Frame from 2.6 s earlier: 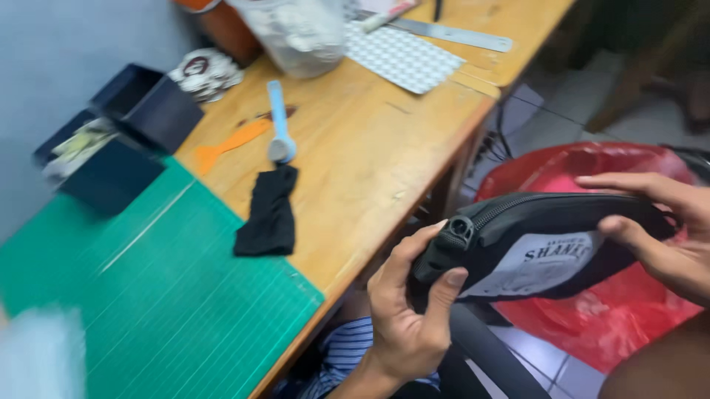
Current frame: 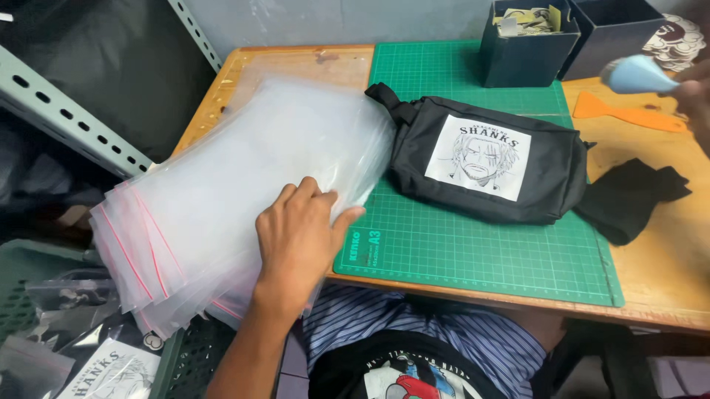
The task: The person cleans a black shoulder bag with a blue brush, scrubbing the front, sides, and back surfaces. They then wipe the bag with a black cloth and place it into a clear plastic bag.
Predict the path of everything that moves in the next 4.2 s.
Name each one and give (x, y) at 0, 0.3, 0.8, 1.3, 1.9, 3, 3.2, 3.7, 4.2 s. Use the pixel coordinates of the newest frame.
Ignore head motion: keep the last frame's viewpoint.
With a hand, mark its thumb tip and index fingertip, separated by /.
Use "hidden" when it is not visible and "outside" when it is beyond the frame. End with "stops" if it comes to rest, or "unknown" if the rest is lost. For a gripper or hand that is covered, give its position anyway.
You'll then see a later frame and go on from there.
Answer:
black bag with white printed patch: (486, 161) (486, 161) (486, 161) (482, 149) (492, 149) (486, 140) (480, 137) (475, 135) (474, 136)
light blue brush: (657, 80) (594, 110) (619, 163) (594, 161) (598, 118) (626, 159) (636, 109) (616, 122) (628, 131)
stack of clear plastic zip bags: (238, 205) (231, 195) (266, 166) stops
left hand: (357, 211)/(329, 208) (321, 186)/(319, 200) (496, 192)/(486, 148) (532, 195)/(512, 183) (534, 202)/(504, 193) (525, 200)/(519, 183) (516, 194)/(499, 187) (548, 190)/(501, 178) (569, 174)/(520, 167)
right hand: (676, 81)/(671, 82) (621, 111)/(612, 118) (633, 156)/(616, 163) (605, 149)/(600, 154) (604, 119)/(602, 120) (637, 148)/(635, 157) (639, 105)/(640, 113) (628, 111)/(631, 120) (636, 123)/(633, 129)

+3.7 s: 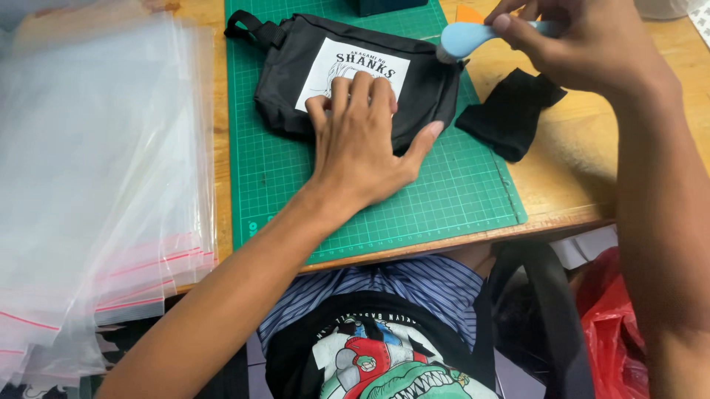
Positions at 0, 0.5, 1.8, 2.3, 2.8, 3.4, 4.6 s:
black bag with white printed patch: (357, 78) (361, 78) (357, 71) (357, 44) (356, 35) (353, 34) (356, 41)
light blue brush: (488, 34) (499, 44) (484, 50) outside outside (474, 22) (472, 16)
left hand: (438, 125)/(391, 122) (459, 102)/(411, 104) (426, 92)/(416, 95) (425, 50)/(412, 56) (419, 44)/(408, 52) (406, 39)/(400, 55) (413, 47)/(401, 67)
right hand: (499, 19)/(504, 29) (509, 32)/(508, 39) (492, 40)/(521, 68) outside/(512, 3) outside/(500, 16) (482, 19)/(484, 28) (477, 14)/(484, 15)

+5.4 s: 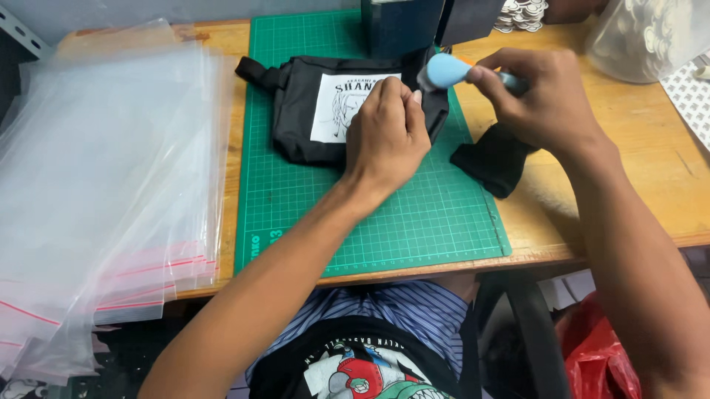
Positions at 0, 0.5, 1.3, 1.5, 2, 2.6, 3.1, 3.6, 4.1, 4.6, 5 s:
black bag with white printed patch: (357, 109) (361, 166) (361, 176) (359, 175) (363, 178) (363, 178) (364, 175) (378, 169) (444, 87) (439, 77) (436, 84)
light blue brush: (468, 74) (479, 108) (480, 122) (475, 137) (493, 131) (487, 107) (471, 128) (536, 84) (570, 48) (548, 65) (534, 78)
left hand: (415, 97)/(407, 106) (443, 142)/(413, 133) (424, 149)/(421, 128) (422, 150)/(414, 125) (419, 154)/(433, 130) (427, 159)/(408, 95) (406, 117)/(409, 106) (438, 65)/(451, 81) (486, 167)/(443, 122) (448, 164)/(437, 156) (445, 149)/(443, 141)
right hand: (473, 70)/(481, 78) (484, 100)/(499, 127) (483, 123)/(486, 134) (479, 132)/(477, 142) (497, 133)/(499, 138) (492, 113)/(496, 119) (478, 119)/(483, 127) (502, 150)/(522, 117) (489, 125)/(523, 107) (471, 141)/(522, 100) (460, 162)/(497, 101)

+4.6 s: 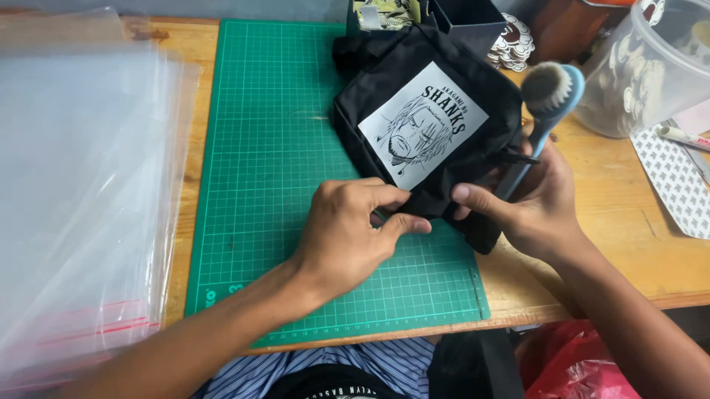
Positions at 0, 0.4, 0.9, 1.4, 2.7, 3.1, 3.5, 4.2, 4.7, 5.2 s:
black bag with white printed patch: (427, 124) (422, 130) (412, 132) (406, 143) (389, 148) (393, 143) (383, 142) (397, 156) (399, 141) (370, 131)
light blue brush: (541, 127) (525, 139) (520, 129) (530, 129) (512, 162) (522, 154) (479, 186) (504, 158) (517, 144) (487, 122)
left hand: (431, 221)/(419, 210) (428, 205)/(426, 193) (436, 206)/(439, 190) (426, 185)/(424, 191) (385, 208)/(383, 197) (386, 195)/(329, 200) (346, 172)/(341, 172) (392, 147)/(367, 170) (358, 148)/(358, 140) (326, 145)/(351, 155)
right hand: (455, 193)/(511, 158) (442, 215)/(484, 154) (455, 178)/(498, 167) (459, 183)/(502, 166) (451, 179)/(486, 129) (457, 179)/(492, 130) (427, 223)/(468, 186) (401, 173)/(469, 194) (397, 181)/(475, 185) (392, 195)/(441, 141)

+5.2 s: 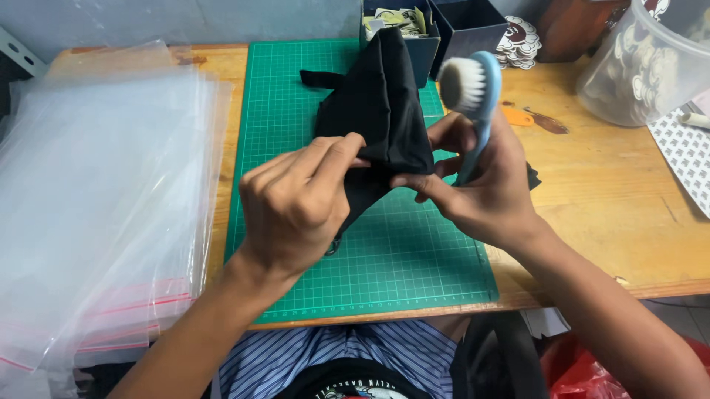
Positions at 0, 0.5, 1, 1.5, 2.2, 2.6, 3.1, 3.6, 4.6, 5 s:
black bag with white printed patch: (375, 124) (373, 110) (365, 116) (372, 117) (370, 120) (356, 121) (337, 137) (322, 136) (347, 151) (333, 147)
light blue brush: (479, 111) (478, 89) (460, 138) (387, 175) (398, 162) (421, 139) (439, 119) (399, 156) (452, 156) (411, 174)
left hand: (337, 137)/(358, 144) (364, 168)/(350, 157) (358, 162)/(350, 151) (354, 161)/(362, 153) (345, 156)/(351, 152) (336, 151)/(339, 146) (336, 154)/(340, 162) (326, 151)/(331, 156) (261, 153)/(288, 152) (363, 199)/(342, 176)
right hand: (398, 182)/(439, 131) (406, 146)/(469, 126) (428, 181)/(461, 143) (380, 178)/(405, 169) (392, 161)/(414, 177) (409, 141)/(438, 162) (428, 128)/(454, 139) (400, 152)/(422, 155) (421, 150)/(414, 135) (434, 175)/(388, 156)

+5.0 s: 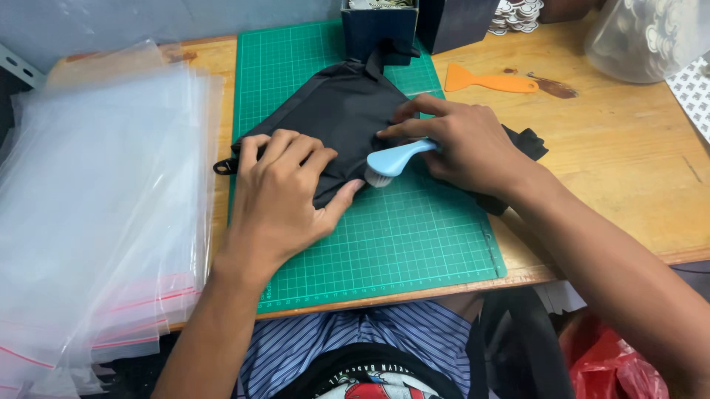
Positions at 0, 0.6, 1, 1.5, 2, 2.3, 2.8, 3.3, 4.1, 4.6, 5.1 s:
black bag with white printed patch: (324, 131) (328, 135) (323, 138) (325, 136) (328, 140) (323, 140) (322, 138) (292, 138) (293, 137) (282, 139) (336, 87)
light blue brush: (408, 153) (408, 148) (400, 148) (403, 167) (400, 187) (391, 186) (397, 176) (402, 177) (398, 193) (394, 207) (441, 176)
left hand: (357, 182)/(334, 159) (327, 196)/(319, 176) (310, 198)/(310, 186) (310, 180)/(300, 177) (313, 169)/(306, 167) (339, 173)/(332, 157) (330, 156)/(320, 154) (361, 131)/(357, 110) (365, 86)/(352, 102) (395, 106)/(381, 105) (240, 90)/(189, 80)
right hand: (432, 152)/(383, 136) (439, 149)/(386, 122) (428, 144)/(399, 128) (436, 160)/(400, 137) (380, 155)/(395, 142) (372, 155)/(381, 136) (380, 146)/(405, 133) (374, 160)/(376, 107) (401, 144)/(385, 133) (392, 152)/(377, 145) (414, 108)/(452, 126)

